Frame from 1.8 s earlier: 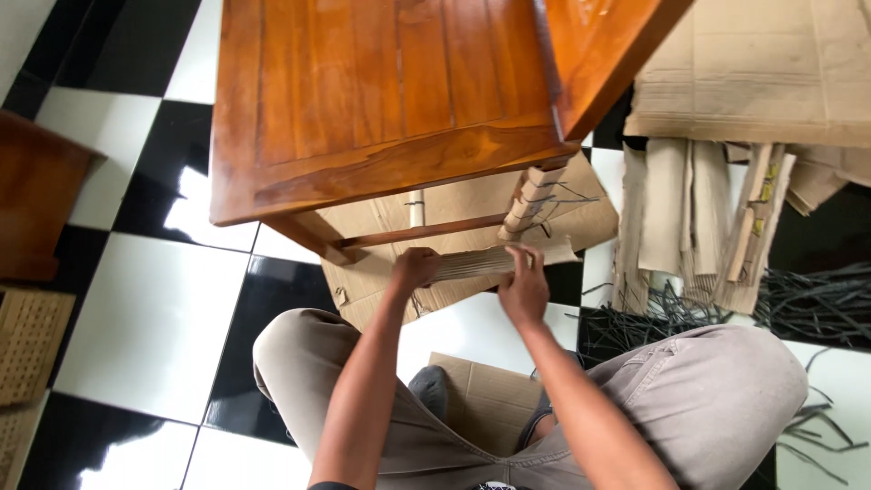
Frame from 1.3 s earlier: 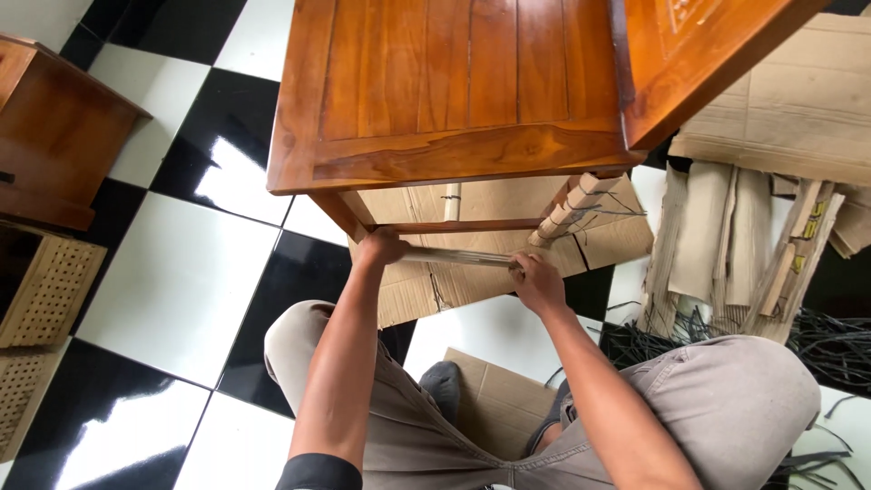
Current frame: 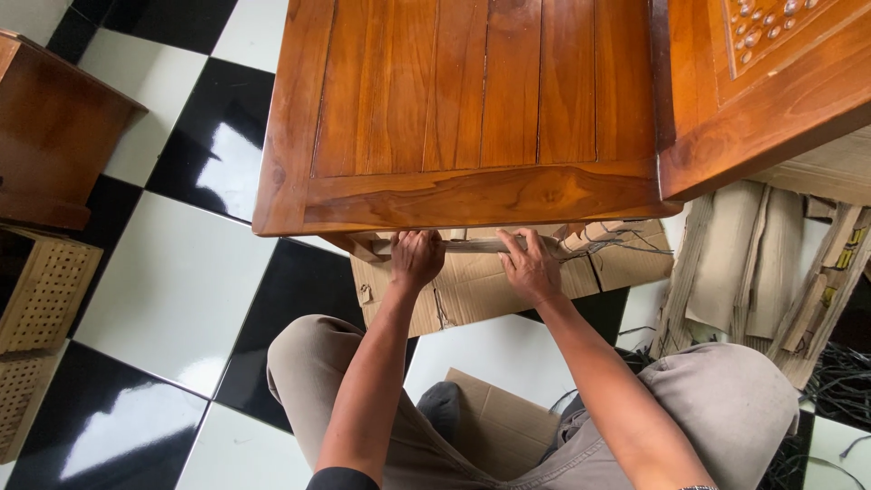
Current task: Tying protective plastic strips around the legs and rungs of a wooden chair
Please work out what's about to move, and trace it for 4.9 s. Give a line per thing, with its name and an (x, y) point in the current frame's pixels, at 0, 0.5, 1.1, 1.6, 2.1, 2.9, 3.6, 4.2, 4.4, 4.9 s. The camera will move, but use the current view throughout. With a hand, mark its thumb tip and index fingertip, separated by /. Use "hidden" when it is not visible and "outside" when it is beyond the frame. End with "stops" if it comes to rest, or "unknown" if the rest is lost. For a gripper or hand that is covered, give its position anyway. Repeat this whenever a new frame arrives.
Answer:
black plastic tie strip: hidden hidden hidden hidden hidden (640, 324) (546, 283) (556, 361) (547, 349) (526, 305)
left hand: (435, 248)/(433, 246) (452, 270)/(438, 232) (437, 259)/(438, 244) (475, 262)/(482, 220) (567, 311)/(573, 301) (585, 324)/(585, 316) (548, 273)/(548, 282) (523, 259)/(538, 227) (520, 260)/(530, 225) (518, 260)/(524, 244)
right hand: (504, 257)/(498, 232) (507, 261)/(501, 238) (512, 266)/(506, 242) (537, 275)/(527, 251) (597, 337)/(603, 331) (638, 331)/(632, 326) (556, 299)/(553, 299) (549, 311)/(545, 318) (547, 296)/(540, 299) (543, 260)/(539, 260)

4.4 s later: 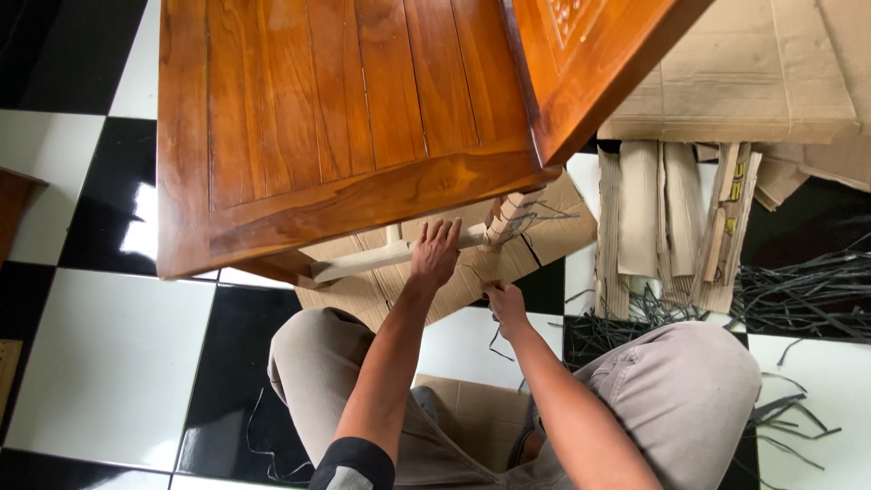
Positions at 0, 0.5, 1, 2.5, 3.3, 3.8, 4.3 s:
folded corrugated cardboard strip: (397, 253) (398, 259) (392, 266) (390, 270) (396, 271) (399, 273) (397, 265)
black plastic tie strip: (495, 336) (469, 297) (460, 294) hidden (476, 265) (467, 274) (474, 263)
left hand: (456, 255)/(457, 220) (453, 255)/(456, 239) (462, 244)/(461, 236) (470, 252)/(464, 259) (468, 253)/(464, 254) (470, 246)/(467, 251) (471, 251)/(471, 243)
right hand: (485, 285)/(481, 289) (475, 251)/(473, 252) (474, 239)/(474, 252) (470, 231)/(469, 229) (476, 272)/(475, 271) (465, 265)/(469, 259) (477, 271)/(479, 275)

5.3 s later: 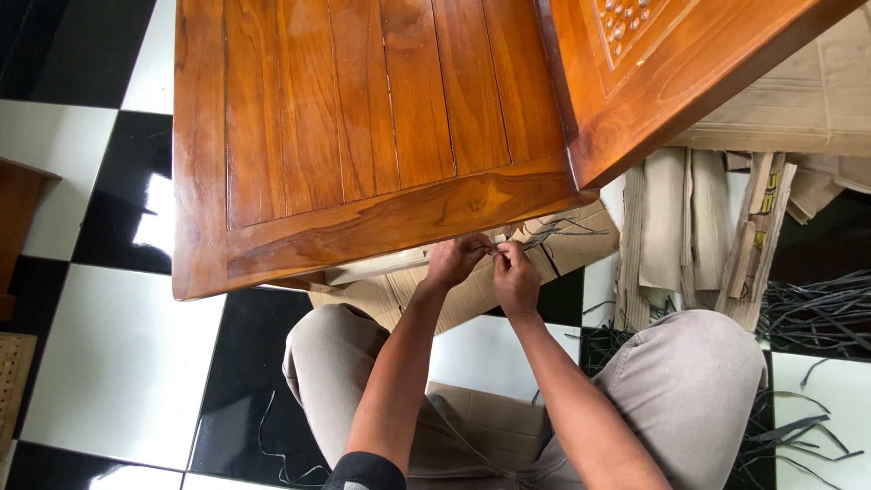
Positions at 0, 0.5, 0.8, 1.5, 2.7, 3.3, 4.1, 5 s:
left hand: (486, 254)/(488, 247) (484, 253)/(486, 248) (484, 240)/(480, 248) (468, 235)/(466, 234) (484, 250)/(484, 239) (483, 252)/(483, 246) (480, 253)/(478, 245) (478, 250)/(475, 245)

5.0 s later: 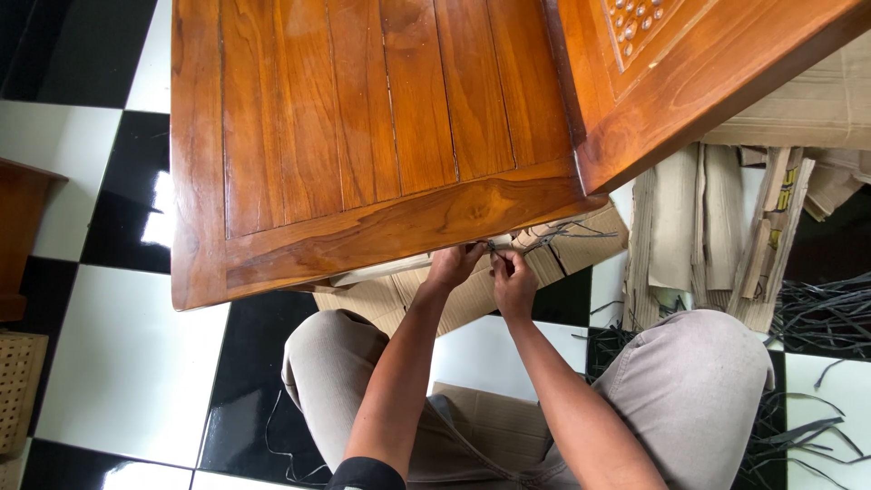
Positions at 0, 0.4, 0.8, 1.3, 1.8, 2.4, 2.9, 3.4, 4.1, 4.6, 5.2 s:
black plastic tie strip: hidden hidden hidden hidden hidden hidden (623, 310) (558, 286) (532, 279) (514, 295) (472, 298)
left hand: (484, 251)/(480, 246) (481, 249)/(477, 243) (482, 243)/(476, 243) (482, 241)/(481, 236) (539, 264)/(539, 262) (553, 317)/(555, 313) (547, 318)/(549, 314) (561, 289)/(552, 280) (517, 273)/(516, 275) (506, 306)/(500, 299) (445, 245)/(449, 234)
right hand: (495, 257)/(495, 258) (495, 260)/(498, 266) (496, 263)/(501, 268) (513, 275)/(515, 276) (551, 313)/(553, 310) (625, 324)/(638, 308) (633, 323)/(642, 312) (559, 308)/(553, 294) (525, 335)/(522, 339) (515, 274)/(514, 275) (466, 307)/(472, 316)

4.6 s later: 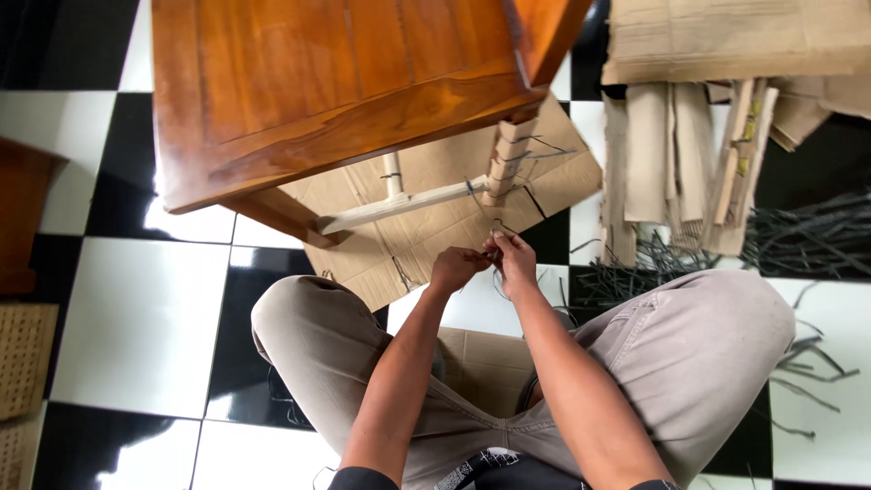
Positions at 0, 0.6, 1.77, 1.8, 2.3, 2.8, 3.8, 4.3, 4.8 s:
folded corrugated cardboard strip: (403, 204) (400, 211) (381, 229) (382, 230) (382, 231) (384, 224) (384, 221) (376, 217) (388, 221)
black plastic tie strip: (495, 255) (454, 259) (431, 252) (431, 253) (432, 254) (425, 239) (423, 213) (426, 211) (429, 227)
left hand: (489, 265)/(483, 261) (426, 212)/(429, 201) (428, 224)/(425, 215) (429, 224)/(426, 214) (433, 216)/(428, 210) (420, 214)/(415, 215) (422, 220)/(423, 218) stops
right hand: (494, 233)/(494, 235) (449, 267)/(455, 276) (427, 238)/(431, 219) (427, 238)/(431, 219) (427, 240)/(430, 220) (423, 247)/(423, 247) (427, 204)/(425, 217) (427, 197)/(429, 213) (432, 239)/(429, 236)

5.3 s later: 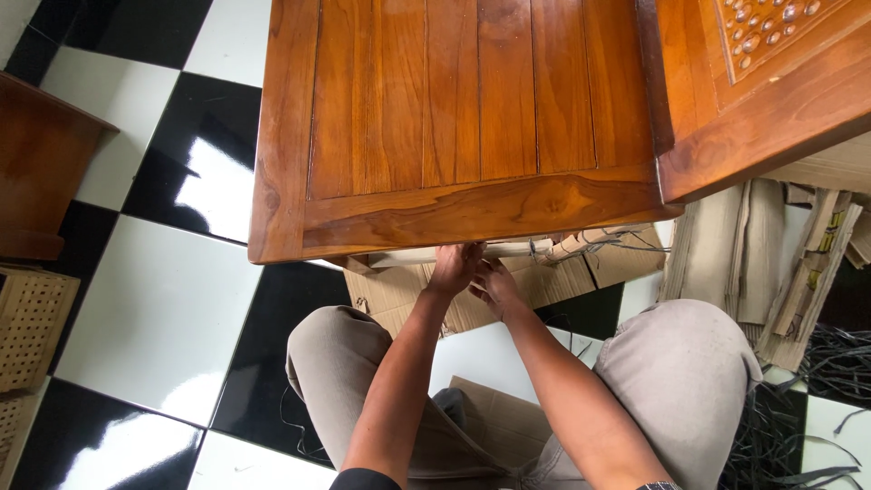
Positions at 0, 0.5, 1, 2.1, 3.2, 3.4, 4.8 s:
right hand: (478, 265)/(483, 253) (480, 266)/(489, 252) (480, 269)/(480, 269) (488, 276)/(489, 278) (485, 254)/(484, 251) (480, 255)/(485, 251) (490, 252)/(488, 254)

